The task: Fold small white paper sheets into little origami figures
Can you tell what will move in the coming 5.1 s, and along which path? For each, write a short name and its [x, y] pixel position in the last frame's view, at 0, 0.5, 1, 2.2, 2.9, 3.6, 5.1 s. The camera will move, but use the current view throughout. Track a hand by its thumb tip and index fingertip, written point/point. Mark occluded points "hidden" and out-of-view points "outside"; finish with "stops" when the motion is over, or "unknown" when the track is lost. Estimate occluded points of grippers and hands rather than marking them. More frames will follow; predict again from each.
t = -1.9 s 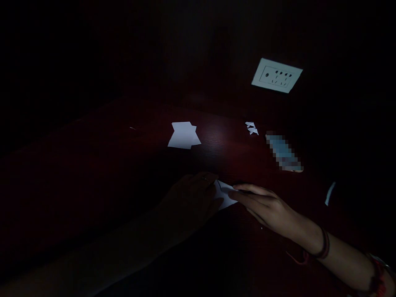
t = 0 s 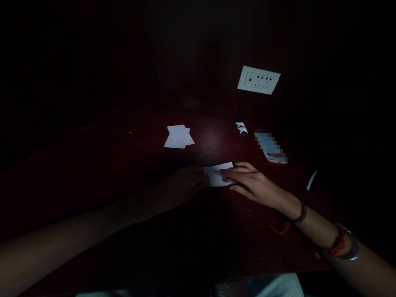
white paper sheet with creases: [216, 175] [213, 173] [214, 174] [215, 177] [215, 175] [217, 178] [205, 179]
left hand: [207, 184]/[211, 187] [204, 180]/[208, 185] [210, 181]/[209, 184] [208, 180]/[212, 177] [214, 182]/[210, 178] [208, 185]/[210, 178] [189, 187]/[200, 174]
right hand: [232, 189]/[222, 173] [228, 185]/[218, 172] [228, 183]/[219, 162] [227, 183]/[217, 168] [225, 189]/[210, 181] [246, 193]/[232, 182] [218, 186]/[209, 172]

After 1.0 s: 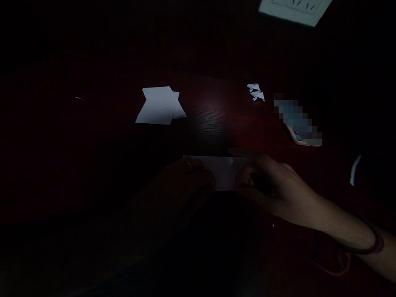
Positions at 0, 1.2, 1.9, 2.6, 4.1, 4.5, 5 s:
white paper sheet with creases: [219, 172] [221, 178] [222, 178] [225, 182] [202, 187] [204, 186] [221, 184]
left hand: [212, 186]/[211, 191] [209, 185]/[215, 177] [220, 192]/[213, 180] [209, 195]/[212, 182] [173, 201]/[193, 174] [153, 203]/[183, 177] [190, 199]/[210, 196]
right hand: [245, 189]/[231, 153] [242, 189]/[225, 163] [243, 206]/[213, 194] [280, 211]/[257, 196] [230, 203]/[212, 176] [235, 201]/[217, 174] [261, 214]/[244, 176]

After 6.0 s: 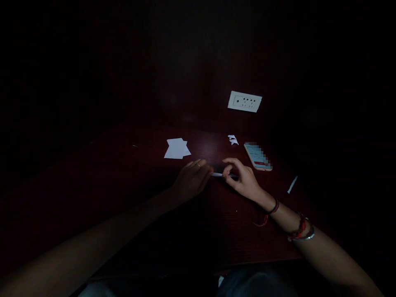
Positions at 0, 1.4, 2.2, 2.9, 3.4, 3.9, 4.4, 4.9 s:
white paper sheet with creases: [217, 173] [218, 176] [213, 179] [217, 198] stops
left hand: [211, 172]/[210, 175] [212, 176]/[212, 177] [209, 193]/[213, 194] [210, 194]/[212, 185] stops
right hand: [227, 175]/[223, 163] [229, 179]/[223, 168] [227, 173]/[222, 166] [219, 174]/[219, 163] [213, 175]/[209, 161] unknown

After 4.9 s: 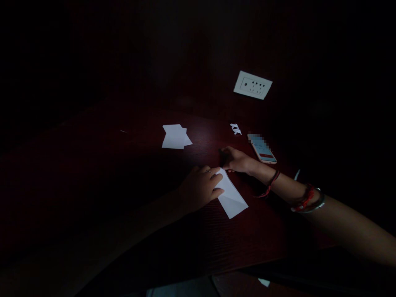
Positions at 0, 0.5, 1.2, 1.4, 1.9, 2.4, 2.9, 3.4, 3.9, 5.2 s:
white paper sheet with creases: [230, 195] [229, 195] [229, 194] [229, 194] [229, 194] [229, 193] [229, 193] [230, 192] [218, 178] [226, 186]
thin curled paper strip: hidden hidden hidden hidden hidden hidden [234, 180] [249, 193] [267, 215] hidden
left hand: [222, 190]/[221, 181] [222, 190]/[221, 180] [222, 189]/[221, 179] [221, 188]/[221, 179] [222, 189]/[222, 180] [222, 188]/[222, 179] [223, 189]/[222, 179] [224, 189]/[224, 180] [214, 177]/[212, 167] [260, 174]/[259, 171]
right hand: [223, 168]/[220, 151] [223, 168]/[220, 152] [224, 170]/[223, 153] [226, 170]/[224, 154] [225, 174]/[227, 156] [226, 172]/[226, 156] [240, 179]/[235, 160] [262, 195]/[255, 174] [279, 204]/[273, 184] [282, 164]/[280, 156]

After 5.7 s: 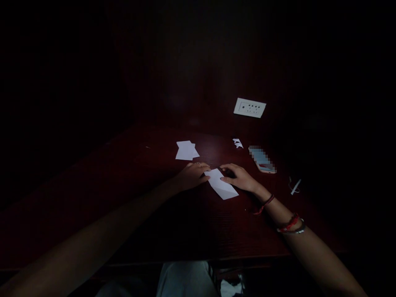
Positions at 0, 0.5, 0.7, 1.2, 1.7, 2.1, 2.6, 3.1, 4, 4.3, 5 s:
white paper sheet with creases: [221, 185] [221, 186] [218, 183] [218, 181] [214, 189] [212, 190] [211, 191] [212, 191] [212, 192] [214, 192] [211, 195]
left hand: [210, 177]/[212, 172] [210, 173]/[208, 173] [215, 185]/[212, 179] [208, 180]/[214, 178] [209, 184]/[213, 178] [210, 183]/[212, 182] [209, 184]/[216, 180] [204, 185]/[214, 182] [212, 185]/[218, 178] [212, 188]/[217, 186] [210, 188]/[217, 188]
right hand: [223, 179]/[220, 168] [222, 181]/[213, 170] [221, 180]/[215, 168] [226, 176]/[226, 162] [226, 180]/[221, 174] [225, 182]/[218, 179] [225, 190]/[217, 186] [230, 192]/[221, 187] [228, 182]/[224, 182] [228, 182]/[226, 182] [230, 193]/[222, 190]

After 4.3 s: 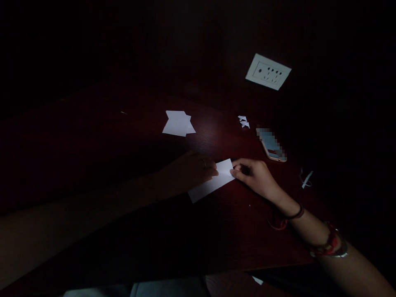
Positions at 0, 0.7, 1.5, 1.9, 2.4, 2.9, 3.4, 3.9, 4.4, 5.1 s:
white paper sheet with creases: [212, 181] [208, 185] [209, 183] [211, 183] [211, 185] [212, 184] [211, 184] [210, 185] [209, 184] [203, 187]
left hand: [210, 178]/[218, 175] [207, 178]/[218, 177] [205, 179]/[215, 178] [206, 180]/[217, 177] [207, 187]/[224, 178] [208, 192]/[225, 179] [206, 187]/[224, 180] [206, 186]/[221, 181] [199, 181]/[217, 179] [195, 182]/[213, 180]
right hand: [234, 171]/[230, 170] [236, 188]/[225, 182] [245, 191]/[234, 186] [239, 183]/[233, 170] [237, 180]/[229, 175] [236, 180]/[229, 177] [237, 182]/[228, 178] [243, 182]/[233, 178] [239, 186]/[227, 179] [221, 180]/[210, 172]

